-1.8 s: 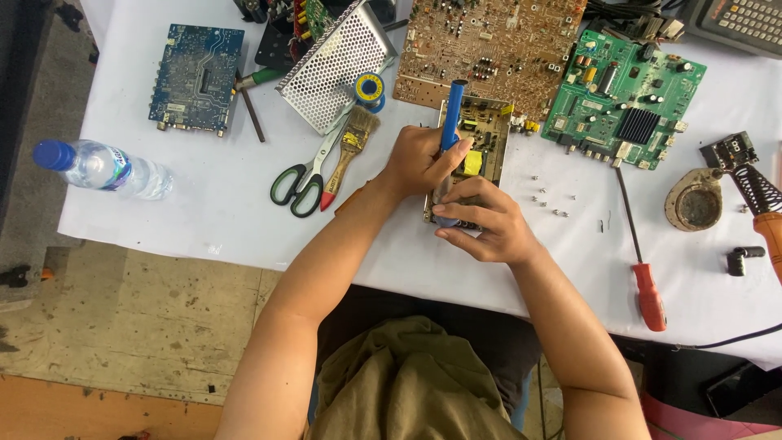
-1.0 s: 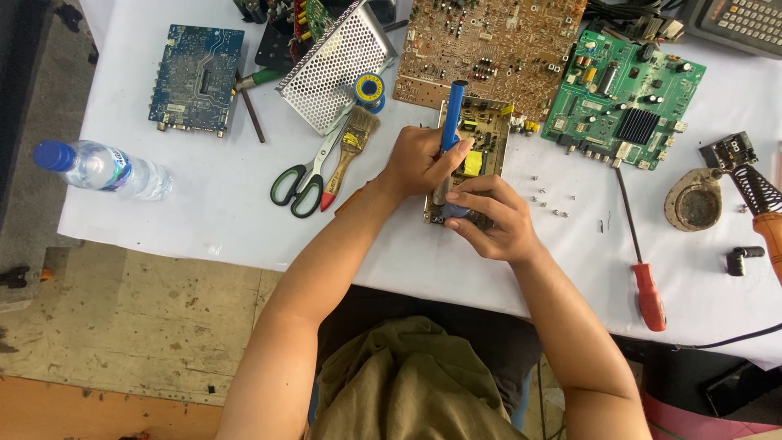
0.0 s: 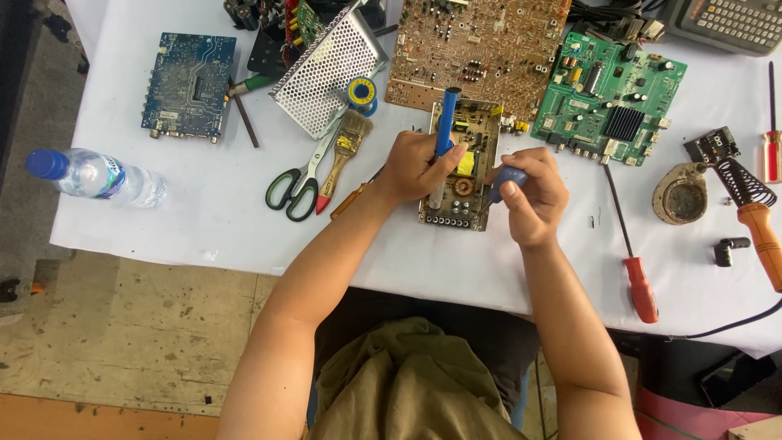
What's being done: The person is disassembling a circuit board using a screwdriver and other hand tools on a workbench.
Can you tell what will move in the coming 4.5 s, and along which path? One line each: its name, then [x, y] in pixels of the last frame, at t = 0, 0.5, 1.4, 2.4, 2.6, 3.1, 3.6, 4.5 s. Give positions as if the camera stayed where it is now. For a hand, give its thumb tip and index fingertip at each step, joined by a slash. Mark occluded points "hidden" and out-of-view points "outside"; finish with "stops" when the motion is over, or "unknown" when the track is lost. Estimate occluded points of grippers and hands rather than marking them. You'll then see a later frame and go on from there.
blue and silver desoldering pump: [444, 143] [446, 148] [442, 154] [468, 214] [460, 200] [479, 200] [490, 188] [493, 219]
stubby blue screwdriver: [505, 182] [564, 150] [519, 166] [513, 176] [512, 175] [511, 177] stops
left hand: [462, 145]/[443, 169] [463, 152]/[444, 173] [467, 159]/[444, 185] [495, 225]/[479, 221] [485, 200]/[485, 209] [474, 185]/[470, 227] [485, 182]/[514, 193] [514, 228]/[508, 248]
right hand: [508, 185]/[504, 165] [566, 136]/[570, 124] [510, 152]/[511, 140] [504, 166]/[505, 156] [503, 167]/[503, 155] stops

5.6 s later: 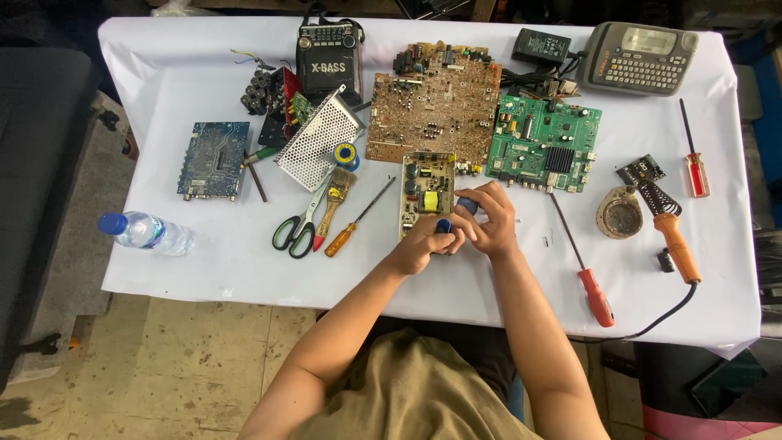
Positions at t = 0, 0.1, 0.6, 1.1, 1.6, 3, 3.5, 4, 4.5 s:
blue and silver desoldering pump: [442, 229] [437, 231] [437, 234] [420, 248] [420, 243] [427, 224] [425, 228] [413, 223] [406, 226]
stubby blue screwdriver: [466, 208] [465, 209] [466, 208] [466, 211] [447, 221] [456, 228] [451, 230] [445, 234] [436, 240]
left hand: [454, 241]/[476, 236] [454, 242]/[471, 227] [456, 240]/[456, 237] [404, 264]/[443, 258] [401, 245]/[439, 256] [435, 228]/[452, 235] [437, 237]/[447, 220] [424, 226]/[432, 227] [412, 229]/[425, 229]
right hand: [454, 204]/[456, 192] [455, 205]/[456, 193] [456, 205]/[457, 194] [455, 206]/[457, 194] [437, 225]/[436, 212] [443, 240]/[448, 229] [443, 243]/[443, 226] [437, 251]/[440, 224] [432, 255]/[429, 231]

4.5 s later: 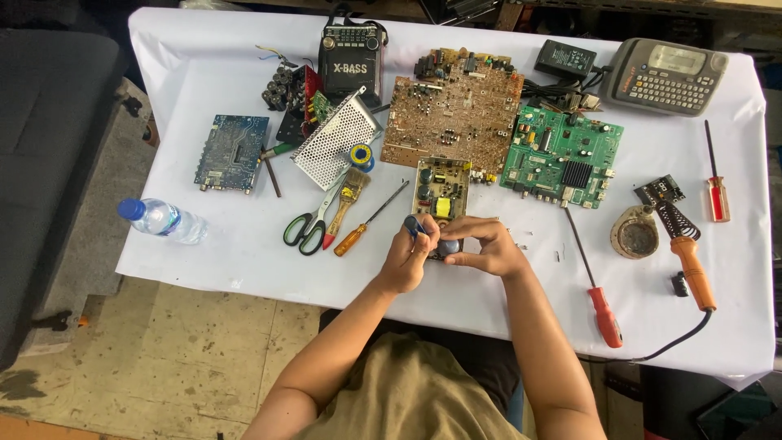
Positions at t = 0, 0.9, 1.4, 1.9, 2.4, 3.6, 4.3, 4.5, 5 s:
blue and silver desoldering pump: [419, 231] [426, 233] [425, 233] [429, 237] [435, 237] [420, 242] [427, 245] [425, 243] [418, 232]
left hand: [425, 234]/[438, 235] [434, 239]/[447, 233] [422, 220]/[442, 251] [435, 241]/[453, 250] [444, 245]/[461, 246] [415, 250]/[442, 241] [433, 250]/[450, 247] [433, 245]/[451, 242] [415, 232]/[438, 227]
right hand: [444, 262]/[442, 238] [447, 260]/[451, 235] [448, 257]/[453, 234] [448, 257]/[454, 235] [447, 256]/[455, 236] [459, 248]/[447, 233] [441, 260]/[443, 237] [446, 261]/[445, 240] [448, 245]/[441, 236]

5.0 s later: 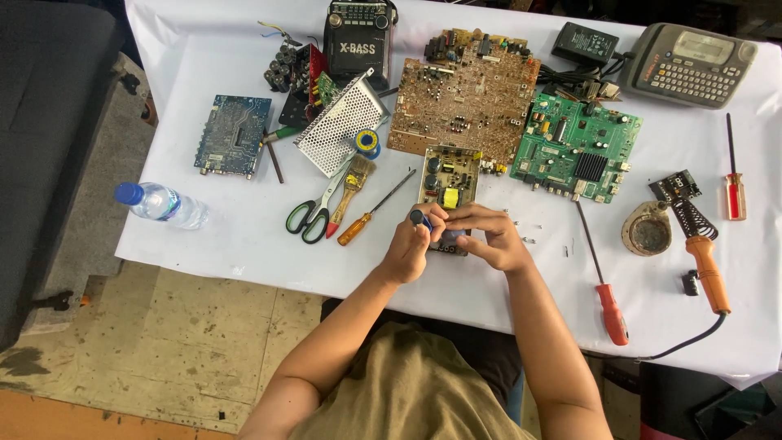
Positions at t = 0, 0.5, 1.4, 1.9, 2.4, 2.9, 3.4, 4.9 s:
left hand: [420, 224]/[444, 219] [429, 216]/[444, 241] [439, 222]/[455, 211] [436, 227]/[445, 225] [422, 227]/[424, 213] [429, 228]/[430, 225] [425, 225]/[432, 229] [400, 233]/[433, 223]
right hand: [454, 239]/[448, 229] [448, 251]/[454, 228] [447, 251]/[454, 228] [447, 254]/[447, 234] [448, 244]/[452, 224] [439, 253]/[442, 234] [441, 255]/[443, 233] [445, 242]/[441, 232]

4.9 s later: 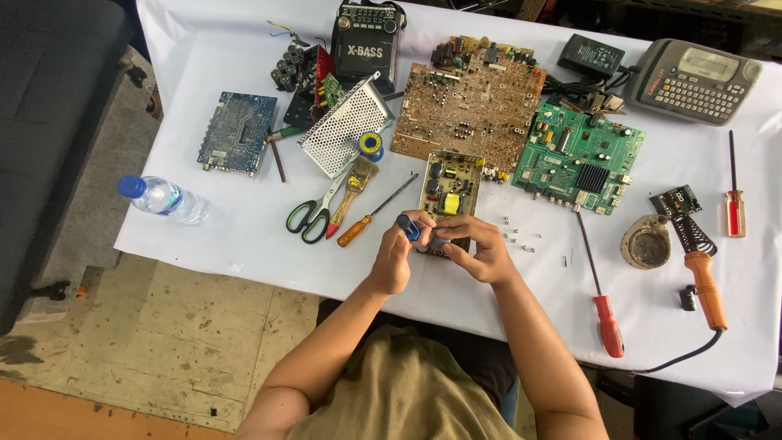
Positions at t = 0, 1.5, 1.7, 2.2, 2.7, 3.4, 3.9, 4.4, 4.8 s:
blue and silver desoldering pump: [413, 232] [409, 229] [407, 226] [409, 224] [398, 237] [403, 229] [413, 223] [407, 220] [401, 217]
left hand: [398, 235]/[432, 226] [409, 231]/[423, 235] [419, 231]/[427, 219] [417, 231]/[424, 231] [386, 239]/[411, 231] [388, 217]/[420, 238] [418, 224]/[431, 238] [416, 226]/[431, 212] [409, 226]/[421, 229]

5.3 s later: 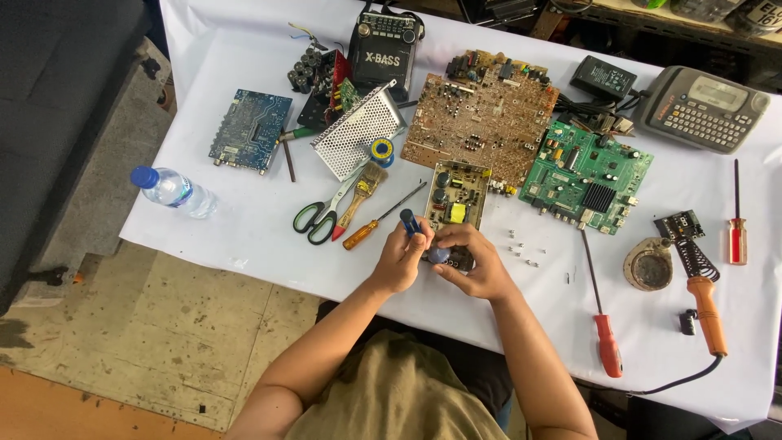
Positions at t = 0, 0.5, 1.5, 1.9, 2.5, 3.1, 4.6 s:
blue and silver desoldering pump: [414, 229] [390, 235] [373, 229] [361, 239] [381, 255] [410, 281] [506, 271]
stubby blue screwdriver: [439, 254] [443, 246] [425, 258] [471, 280] [574, 278] [569, 273] [569, 273]
left hand: [420, 234]/[430, 241] [395, 241]/[407, 237] [373, 224]/[384, 216] [368, 246]/[369, 243] [390, 273]/[400, 271] [421, 313]/[430, 306] [371, 237]/[372, 236]
right hand: [434, 266]/[440, 244] [440, 251]/[446, 236] [416, 264]/[420, 244] [456, 284]/[483, 280] [566, 274]/[578, 268] [503, 296]/[504, 281] [499, 291]/[511, 273]

